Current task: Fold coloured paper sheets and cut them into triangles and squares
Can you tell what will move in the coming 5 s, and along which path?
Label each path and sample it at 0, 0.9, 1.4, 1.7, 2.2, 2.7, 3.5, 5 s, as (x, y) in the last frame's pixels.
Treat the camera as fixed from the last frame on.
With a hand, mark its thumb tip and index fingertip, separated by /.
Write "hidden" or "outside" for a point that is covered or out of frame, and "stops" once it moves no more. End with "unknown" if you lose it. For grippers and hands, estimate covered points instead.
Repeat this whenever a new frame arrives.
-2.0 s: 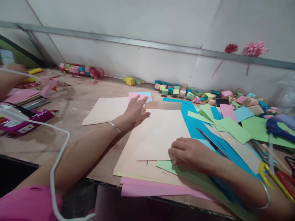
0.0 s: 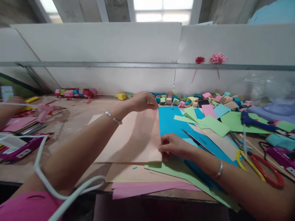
peach paper sheet: (134, 138) (143, 129) (140, 131) (141, 132) (141, 128) (149, 124) (153, 121) (150, 122)
slim metal craft knife: (197, 142) (197, 142) (197, 142) (197, 142) (193, 134) (196, 126) (186, 127) (185, 132)
left hand: (157, 109)/(158, 109) (171, 126)/(173, 127) (174, 128)/(174, 128) (173, 127)/(174, 127) (172, 136)/(172, 121) (173, 136)/(174, 132) (172, 132)/(177, 125) (174, 135)/(180, 130)
right hand: (163, 150)/(163, 150) (177, 130)/(172, 130) (169, 161)/(168, 163) (161, 192)/(156, 191) (200, 138)/(198, 136) (200, 124)/(200, 123) (198, 129)/(194, 132) unknown

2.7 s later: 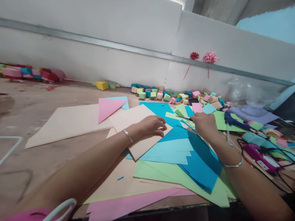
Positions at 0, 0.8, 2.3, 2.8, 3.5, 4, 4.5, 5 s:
peach paper sheet: (138, 123) (143, 120) (139, 120) (138, 120) (140, 120) (143, 118) stops
slim metal craft knife: (188, 126) (180, 127) (181, 133) stops
folded green paper triangle: (181, 111) (181, 111) hidden (154, 85) (120, 116) stops
left hand: (165, 136)/(166, 131) (165, 132)/(169, 124) (166, 135)/(172, 129) stops
right hand: (192, 124)/(191, 122) (189, 129)/(185, 131) unknown

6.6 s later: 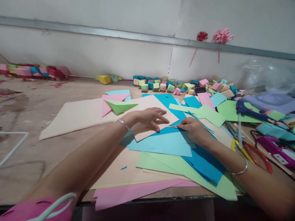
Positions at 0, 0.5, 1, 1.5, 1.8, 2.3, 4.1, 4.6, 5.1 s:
peach paper sheet: (150, 115) (154, 116) (156, 116) (158, 116) (158, 117) (158, 116) (158, 119) (159, 125) (166, 146)
slim metal craft knife: (177, 127) (175, 130) (173, 131) (174, 132) (174, 133) (171, 137) (211, 127) stops
left hand: (159, 132)/(168, 123) (162, 136)/(172, 124) (152, 142)/(170, 125) (159, 139)/(171, 125) (152, 142)/(170, 126) (153, 144)/(170, 126) (155, 121)/(158, 113) (138, 112)/(138, 114) (144, 131)/(147, 129)
right hand: (181, 125)/(176, 128) (179, 129)/(173, 131) (179, 130)/(172, 132) (179, 130)/(172, 132) (179, 131)/(173, 133) (177, 137)/(171, 138) (173, 134)/(167, 121) (172, 142)/(167, 145) (189, 153)/(191, 157)

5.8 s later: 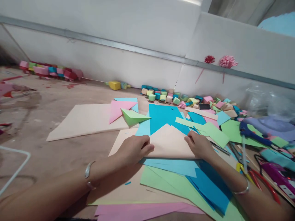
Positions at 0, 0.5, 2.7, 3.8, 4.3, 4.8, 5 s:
peach paper sheet: (168, 143) (167, 139) (175, 160) (174, 137) (175, 126) (181, 123) (169, 140)
left hand: (151, 146)/(143, 151) (144, 139)/(136, 145) unknown
right hand: (186, 137)/(189, 140) (194, 139)/(195, 145) (213, 173)/(208, 167) (211, 165)/(208, 168) (202, 128)/(203, 106) (220, 145)/(202, 136) (204, 161)/(192, 157)

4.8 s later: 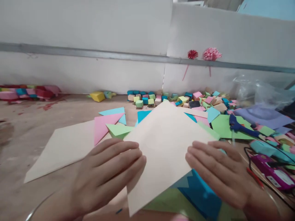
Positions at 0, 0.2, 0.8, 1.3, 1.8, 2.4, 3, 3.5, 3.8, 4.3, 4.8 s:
peach paper sheet: (164, 146) (158, 158) (160, 156) (163, 149) (166, 146) (166, 144) stops
right hand: (203, 170)/(185, 162) (194, 174)/(183, 172) (195, 173)/(189, 170) (194, 174)/(194, 177) (198, 172)/(195, 165) (202, 174)/(194, 173) (202, 173)/(194, 172) (199, 174)/(192, 170) (197, 173)/(193, 173) (198, 175)/(195, 175) (198, 178)/(194, 176)

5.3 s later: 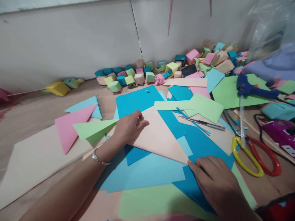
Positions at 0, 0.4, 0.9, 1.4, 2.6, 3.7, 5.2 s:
peach paper sheet: (152, 135) (152, 135) (152, 135) (151, 133) (149, 132) (147, 131) (152, 136)
left hand: (147, 122)/(142, 121) (147, 122)/(141, 122) (149, 120)/(150, 120) (163, 127)/(155, 131) (180, 146)/(158, 133) (179, 146)/(161, 128) (150, 177)/(147, 142)
right hand: (196, 166)/(190, 165) (195, 167)/(190, 165) (196, 167)/(190, 165) (197, 171)/(191, 167) (202, 175)/(192, 167) (165, 132)/(155, 123) (170, 133)/(159, 125)

